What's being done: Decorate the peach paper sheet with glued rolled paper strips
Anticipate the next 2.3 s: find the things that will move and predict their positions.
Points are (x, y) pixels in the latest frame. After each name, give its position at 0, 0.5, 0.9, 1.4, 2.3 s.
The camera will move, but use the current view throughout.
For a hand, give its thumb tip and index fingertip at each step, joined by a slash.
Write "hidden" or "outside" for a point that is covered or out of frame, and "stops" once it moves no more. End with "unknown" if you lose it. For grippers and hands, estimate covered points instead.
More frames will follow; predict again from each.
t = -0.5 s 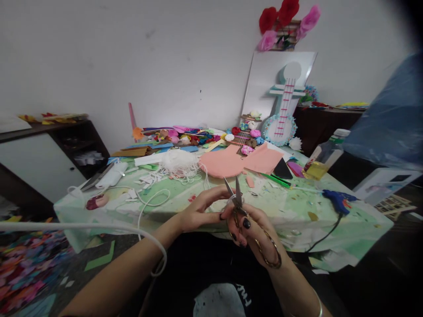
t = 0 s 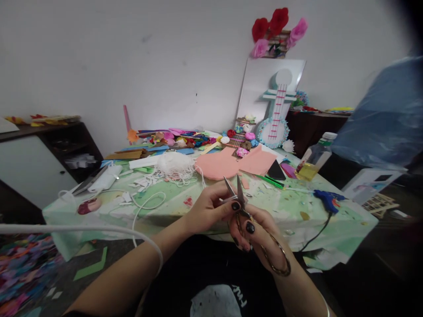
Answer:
gold-handled scissors: (245, 217) (248, 218) (257, 203) (185, 197) (256, 205)
bunch of white yarn strands: (229, 200) (234, 201) (198, 174) (156, 228) (195, 189)
left hand: (240, 203)/(245, 205) (230, 203)/(234, 211) (201, 184)/(205, 194) (107, 176)/(83, 190) (144, 141)/(145, 148)
right hand: (246, 223)/(228, 220) (263, 224)/(232, 224) (260, 202)/(239, 205) (176, 184)/(178, 194) (242, 212)/(242, 206)

